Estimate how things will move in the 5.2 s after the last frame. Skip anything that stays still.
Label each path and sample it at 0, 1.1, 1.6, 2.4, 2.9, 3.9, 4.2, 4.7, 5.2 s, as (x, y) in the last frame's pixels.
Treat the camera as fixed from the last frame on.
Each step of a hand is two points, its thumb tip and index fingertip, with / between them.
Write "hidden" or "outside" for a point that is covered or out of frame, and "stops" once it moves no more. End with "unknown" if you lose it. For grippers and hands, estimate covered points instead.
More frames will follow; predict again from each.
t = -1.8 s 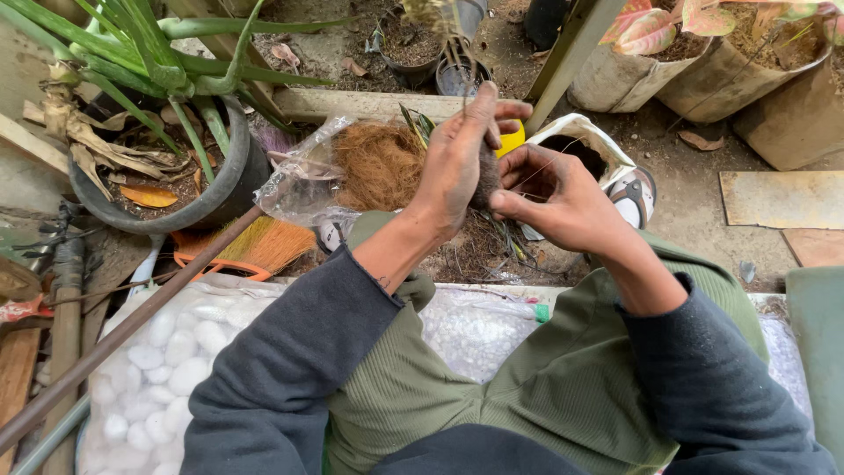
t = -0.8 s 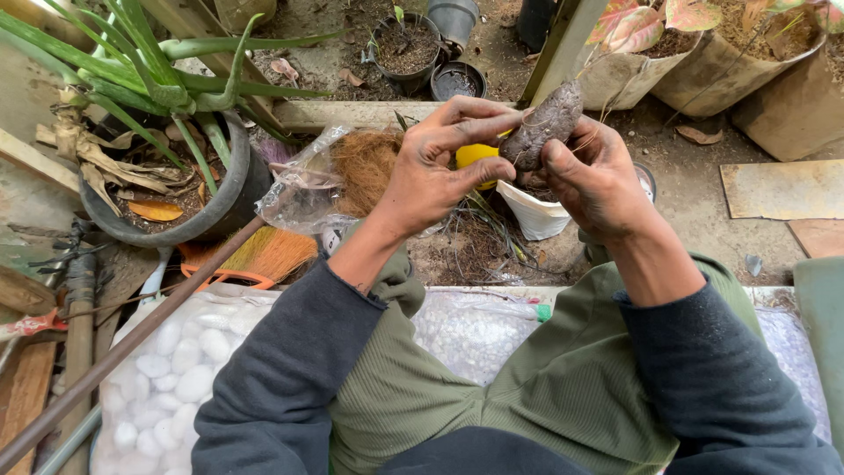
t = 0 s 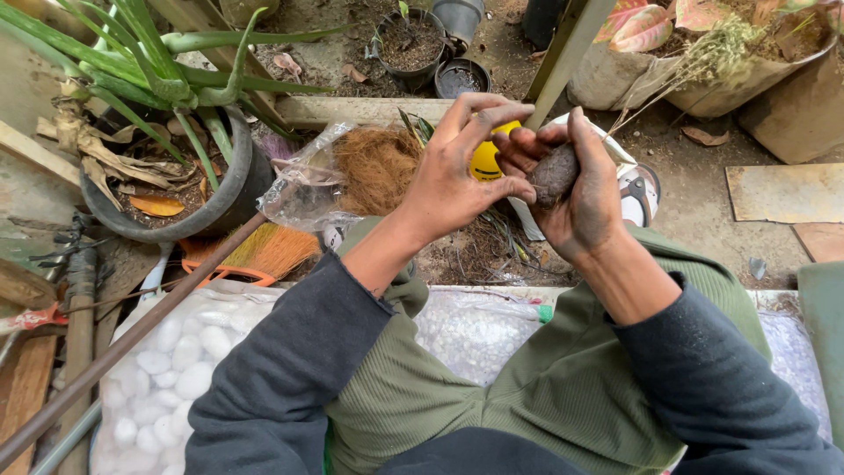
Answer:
small plant with a packed soil ball: (555, 172) (554, 163) (559, 158) (550, 158) (537, 176) (530, 167) (514, 173) (492, 158) (504, 159)
left hand: (537, 199)/(531, 106) (541, 193)/(542, 148) (539, 183)/(551, 147) (544, 183)/(542, 145) (532, 191)/(482, 86) (490, 111)/(490, 95) (489, 104)/(508, 108) (509, 113)/(514, 117) (507, 113)/(512, 144)
right hand: (587, 106)/(546, 131) (592, 105)/(550, 127) (612, 106)/(562, 114) (598, 99)/(540, 110) (558, 118)/(521, 138) (544, 109)/(529, 133) (513, 119)/(505, 149) (507, 150)/(501, 119) (518, 146)/(497, 128)

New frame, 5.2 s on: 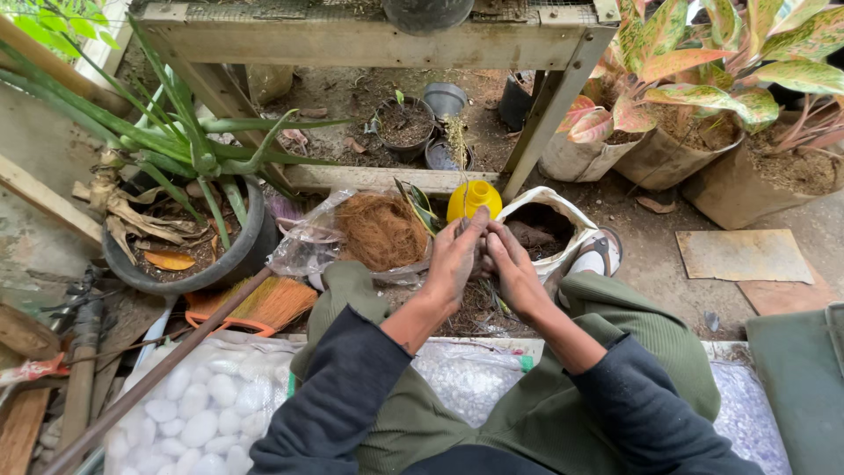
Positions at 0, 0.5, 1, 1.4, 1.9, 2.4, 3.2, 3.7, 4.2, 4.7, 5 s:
small plant with a packed soil ball: (479, 244) (487, 257) (481, 249) (467, 243) (467, 243) (458, 265) (456, 260) (453, 259) (455, 263) (451, 262) (452, 269)
left hand: (479, 212)/(484, 233) (475, 227)/(463, 211) (446, 219)/(461, 214) (471, 224)/(478, 217) (437, 215)/(474, 211) (421, 213)/(431, 249) (430, 224)/(447, 242) (430, 215)/(443, 235) (424, 206)/(432, 242) (423, 218)/(448, 235) (421, 216)/(434, 251)
right hand: (489, 235)/(473, 219) (488, 231)/(477, 233) (480, 221)/(475, 229) (479, 252)/(482, 218) (465, 264)/(482, 224) (448, 276)/(475, 265) (458, 271)/(468, 257) (453, 275)/(472, 270) (451, 276)/(463, 261) (455, 277)/(469, 269) (445, 289)/(468, 267)

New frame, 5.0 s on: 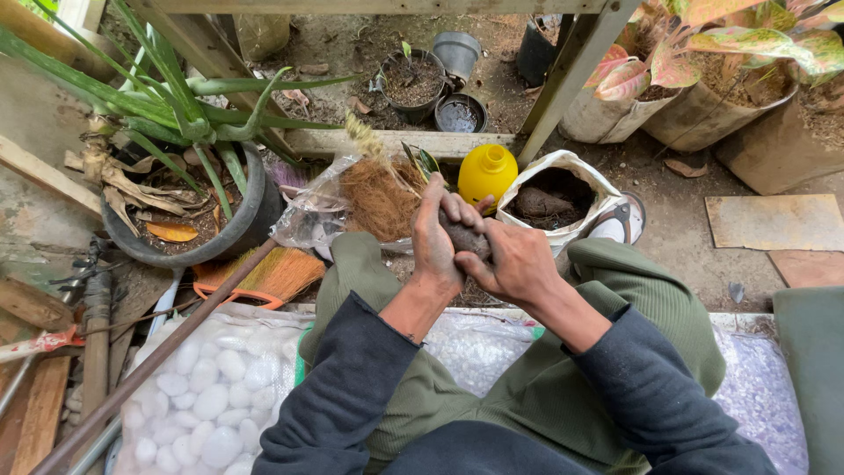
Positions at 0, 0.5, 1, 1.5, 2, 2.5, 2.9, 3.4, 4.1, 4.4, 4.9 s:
small plant with a packed soil ball: (466, 236) (459, 248) (453, 231) (460, 245) (464, 233) (461, 235) (450, 238) (451, 238) (449, 234) (453, 241) (459, 244)
left hand: (430, 178)/(445, 217) (435, 184)/(438, 222) (416, 185)/(441, 210) (424, 186)/(437, 219) (428, 195)/(454, 215) (423, 187)/(447, 215) (416, 176)/(437, 209) (405, 186)/(429, 211) (410, 191)/(438, 219) (410, 177)/(429, 209) (419, 180)/(435, 215)
right hand: (458, 257)/(483, 233) (470, 239)/(481, 248) (477, 229)/(483, 246) (455, 259)/(476, 241) (472, 241)/(480, 238) (457, 251)/(476, 233) (462, 266)/(485, 257) (456, 258)/(477, 238) (462, 246)/(471, 256) (448, 270)/(482, 246) (448, 263)/(477, 246)

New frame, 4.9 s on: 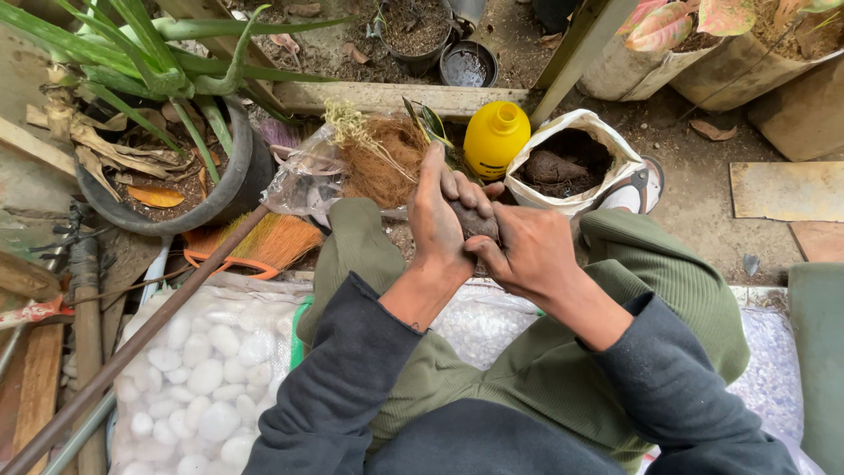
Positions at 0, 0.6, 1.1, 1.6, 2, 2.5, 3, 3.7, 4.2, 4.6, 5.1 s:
small plant with a packed soil ball: (473, 220) (476, 227) (473, 223) (471, 216) (474, 215) (466, 229) (466, 227) (467, 210) (470, 218) (493, 199) (487, 222)
left hand: (429, 145)/(447, 187) (434, 153)/(446, 197) (422, 153)/(439, 196) (429, 151)/(448, 190) (434, 164)/(460, 194) (433, 151)/(443, 191) (441, 149)/(448, 189) (419, 147)/(444, 180) (432, 153)/(445, 192) (453, 145)/(474, 166) (444, 149)/(462, 189)
right hand: (461, 243)/(492, 221) (458, 247)/(503, 224) (461, 259)/(504, 222) (478, 237)/(488, 216) (497, 226)/(490, 236) (477, 266)/(510, 241) (480, 254)/(501, 243) (488, 222)/(494, 223) (474, 232)/(493, 227) (481, 221)/(516, 189) (470, 249)/(513, 223)

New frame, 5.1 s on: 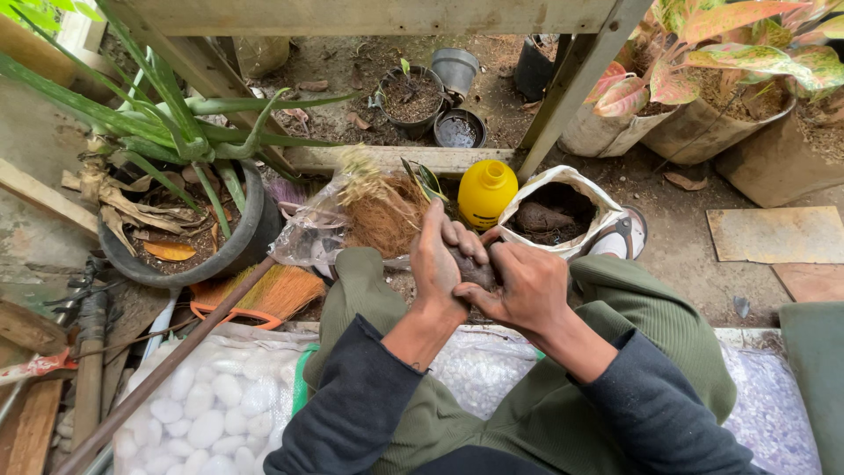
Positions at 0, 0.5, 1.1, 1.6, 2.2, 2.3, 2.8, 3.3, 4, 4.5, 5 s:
small plant with a packed soil ball: (471, 265) (463, 271) (462, 262) (460, 266) (461, 247) (471, 242) (496, 242) (500, 240) (507, 234) (511, 232) (505, 243)
left hand: (431, 203)/(447, 236) (427, 212)/(438, 243) (412, 202)/(429, 237) (419, 207)/(435, 245) (420, 200)/(446, 216) (439, 205)/(464, 198) (465, 218)/(498, 191) (480, 224)/(505, 203) (463, 223)/(486, 194) (478, 233)/(485, 199) (467, 243)/(486, 220)
right hand: (457, 289)/(494, 265) (445, 292)/(479, 266) (456, 280)/(489, 261) (458, 282)/(489, 267) (461, 279)/(494, 246) (473, 263)/(498, 250) (525, 234)/(492, 251) (535, 230)/(492, 261) (528, 244)/(509, 237) (540, 244)/(509, 233) (545, 243)/(496, 246)

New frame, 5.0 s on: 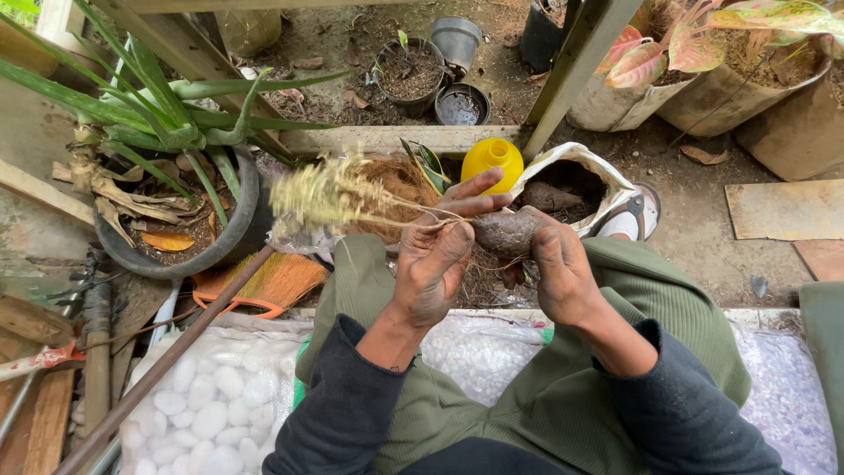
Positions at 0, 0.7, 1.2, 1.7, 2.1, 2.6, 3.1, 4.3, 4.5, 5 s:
small plant with a packed soil ball: (505, 232) (508, 239) (508, 228) (490, 219) (479, 213) (484, 212) (463, 233) (457, 265) (449, 268) (458, 277)
left hand: (463, 235)/(484, 208) (494, 231)/(508, 215) (481, 222)/(495, 196) (484, 216)/(486, 188) (490, 224)/(477, 188) (482, 218)/(480, 183) (418, 193)/(445, 203) (441, 196)/(441, 233) (435, 191)/(429, 232) (447, 200)/(445, 241)
right hand: (549, 232)/(496, 233) (548, 218)/(490, 236) (505, 251)/(516, 220) (491, 241)/(511, 198) (485, 248)/(509, 186) (491, 239)/(501, 196) (470, 266)/(489, 210) (453, 299)/(459, 236) (473, 321)/(466, 235) (480, 318)/(471, 228)

